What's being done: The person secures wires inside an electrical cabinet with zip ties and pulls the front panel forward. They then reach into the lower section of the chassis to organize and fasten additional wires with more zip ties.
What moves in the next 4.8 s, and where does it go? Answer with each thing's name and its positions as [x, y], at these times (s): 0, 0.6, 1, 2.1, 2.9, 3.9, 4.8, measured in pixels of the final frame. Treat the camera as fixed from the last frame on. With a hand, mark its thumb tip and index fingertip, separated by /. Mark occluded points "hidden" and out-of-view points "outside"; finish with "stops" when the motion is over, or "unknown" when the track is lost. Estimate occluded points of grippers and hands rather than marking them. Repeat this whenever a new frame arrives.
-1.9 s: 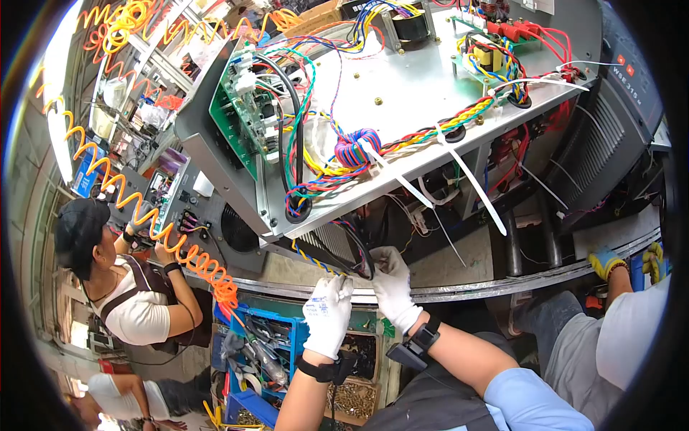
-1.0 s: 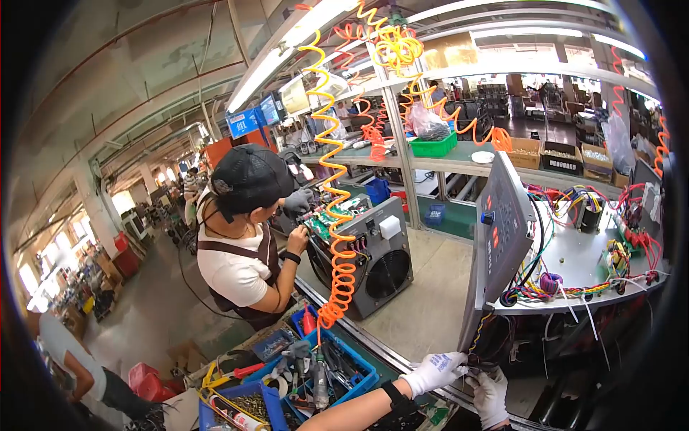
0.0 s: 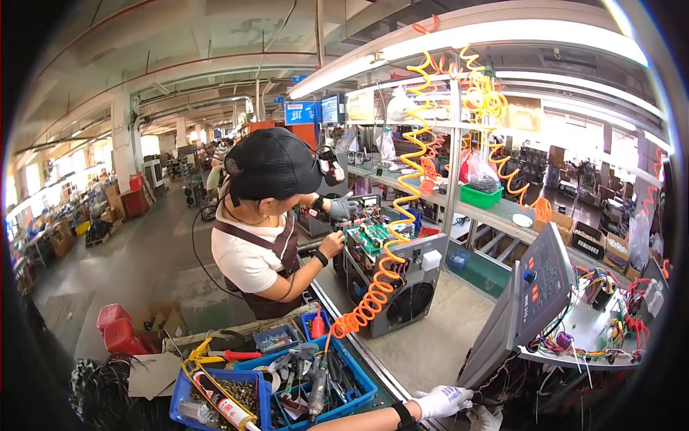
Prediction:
left hand: [463, 402]/[466, 398] [466, 404]/[466, 399] [463, 402]/[466, 397] [469, 405]/[466, 397] [469, 400]/[472, 392] [450, 420]/[474, 411] [481, 406]/[477, 405]
right hand: [483, 407]/[486, 398] [475, 409]/[478, 402] [480, 405]/[481, 398] [474, 408]/[472, 402] [482, 399]/[485, 400] [466, 403]/[473, 391] [455, 398]/[463, 383]

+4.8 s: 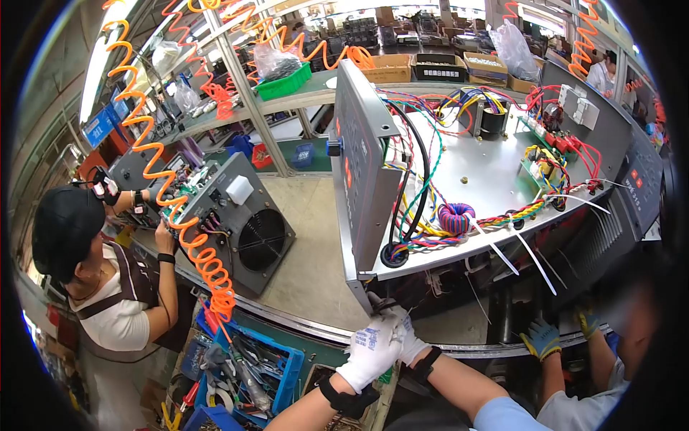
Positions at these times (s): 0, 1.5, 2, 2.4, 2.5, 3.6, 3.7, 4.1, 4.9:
bunch of white zip ties: hidden hidden hidden [379, 394] [365, 384] [343, 384] [334, 385] [347, 377] [346, 362]
black and multicolored wire bundle: [385, 302] [398, 302] [398, 302] [398, 302] [398, 302] [400, 303] [400, 300] [384, 286] [366, 286]
left hand: [398, 328]/[395, 328] [390, 415]/[396, 418] [353, 382]/[355, 369] [389, 392]/[394, 384] [377, 380]/[382, 370] [348, 383]/[350, 367] [342, 383]/[342, 367] [357, 373]/[357, 361] [359, 353]/[357, 340]
right hand: [372, 320]/[368, 298] [379, 422]/[374, 415] [432, 385]/[426, 375] [427, 374]/[418, 360] [442, 337]/[437, 317] [395, 270]/[392, 272] [415, 288]/[413, 279] [385, 310]/[380, 303] [371, 312]/[365, 290]

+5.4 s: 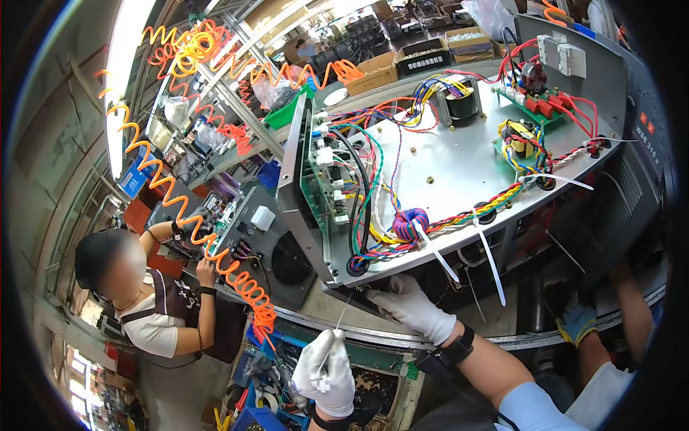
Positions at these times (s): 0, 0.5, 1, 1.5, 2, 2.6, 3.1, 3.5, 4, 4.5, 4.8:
bunch of white zip ties: [324, 379] [350, 378] [348, 370] outside outside outside [332, 413] [379, 399] [339, 367] [363, 388] [360, 397]
black and multicolored wire bundle: [371, 289] [367, 292] [365, 293] [393, 296] [393, 296] [393, 296] [393, 296] [393, 296] [399, 294] [393, 297] [393, 297]
left hand: [335, 341]/[327, 334] [357, 341]/[350, 334] [340, 336]/[342, 331] outside [340, 424]/[339, 427] [340, 427]/[342, 427] [339, 414]/[340, 409] [390, 403]/[392, 389] [343, 346]/[341, 339] [375, 364]/[375, 374] [374, 380]/[380, 367]
right hand: [367, 295]/[377, 300] [353, 298]/[353, 289] [361, 305]/[363, 296] [442, 349]/[439, 346] [372, 411]/[370, 408] [382, 409]/[378, 406] [363, 420]/[362, 410] [408, 394]/[406, 402] [408, 279]/[400, 280] [392, 349]/[387, 358] [385, 354]/[376, 360]

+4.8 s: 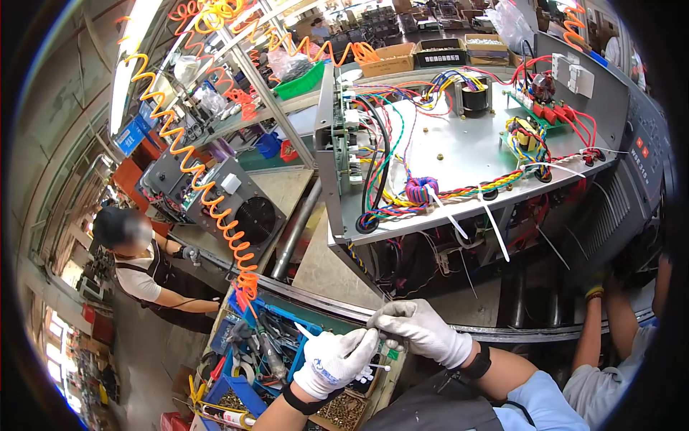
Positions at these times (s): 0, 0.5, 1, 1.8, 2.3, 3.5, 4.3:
bunch of white zip ties: [351, 364] [345, 332] [357, 306] [370, 299] [370, 296] [370, 295] [375, 292]
black and multicolored wire bundle: [392, 264] [392, 264] [378, 256] stops
thin white zip tie: [377, 330] [375, 307] [360, 266] [352, 264] [352, 266] hidden hidden
left hand: [366, 348]/[374, 334] [360, 331]/[363, 340] [369, 301]/[367, 314] [375, 289]/[367, 311] [373, 291]/[365, 310] [382, 291]/[372, 305] [376, 286]/[374, 304]
right hand: [381, 319]/[371, 325] [388, 306]/[377, 299] [361, 273]/[361, 253] [370, 261]/[368, 243] [371, 270]/[369, 243] [368, 276]/[365, 253] [365, 268]/[362, 258]

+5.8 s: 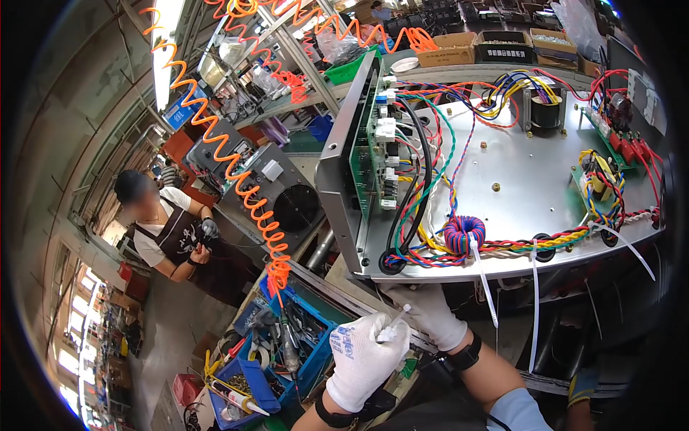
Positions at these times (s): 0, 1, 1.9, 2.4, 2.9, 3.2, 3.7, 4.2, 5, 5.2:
bunch of white zip ties: [390, 330] [371, 312] [361, 308] [361, 318] [383, 309] [362, 307] [358, 305] [357, 306] [344, 315] [345, 317]
black and multicolored wire bundle: [401, 288] [393, 280] [380, 273] [380, 272] [378, 272] [373, 274] [376, 277] stops
left hand: [400, 326]/[383, 343] [379, 306]/[371, 311] [366, 300]/[363, 308] [371, 302]/[377, 302] [389, 297]/[376, 301] [373, 296]/[375, 302] [380, 298]/[375, 308] [378, 302]/[378, 304] [370, 313]/[374, 305] [371, 314]/[376, 306]
right hand: [383, 298]/[382, 284] [390, 300]/[377, 268] [406, 288]/[401, 290] [404, 284]/[396, 280] [401, 301]/[399, 298] [384, 318]/[391, 303] [396, 310]/[386, 293] [393, 305]/[391, 294] [394, 297]/[397, 278] [394, 299]/[395, 280]

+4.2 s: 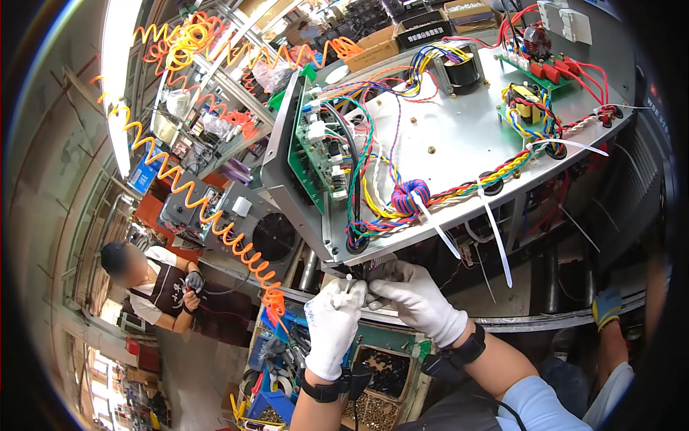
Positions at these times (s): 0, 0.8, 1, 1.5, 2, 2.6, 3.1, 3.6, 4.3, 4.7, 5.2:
bunch of white zip ties: [343, 296] [335, 309] [336, 310] [335, 308] [340, 309] [378, 322] [340, 302] [353, 306] [320, 430] outside [425, 417]
black and multicolored wire bundle: [364, 273] [364, 276] [364, 276] [364, 271] [362, 275] [366, 269] [406, 289] [370, 284] [418, 281] stops
thin white zip tie: hidden [360, 291] [361, 291] [361, 287] [359, 287] hidden hidden [358, 275] [360, 281] stops
left hand: [361, 286]/[362, 289] [358, 300]/[360, 292] [359, 300]/[362, 293] [357, 295]/[358, 290] [361, 297]/[361, 294] [385, 308]/[387, 305] [351, 298]/[358, 291] [349, 300]/[356, 294] [332, 395]/[337, 385] [442, 404]/[448, 394] [437, 410]/[442, 400]
right hand: [376, 285]/[372, 277] [374, 279]/[373, 262] [375, 280]/[372, 263] [375, 275]/[372, 260] [370, 282]/[370, 266] [364, 265]/[366, 255] [421, 282]/[416, 274] [403, 293]/[398, 279] [431, 328]/[425, 315] [449, 414]/[441, 396] [437, 336]/[437, 315]

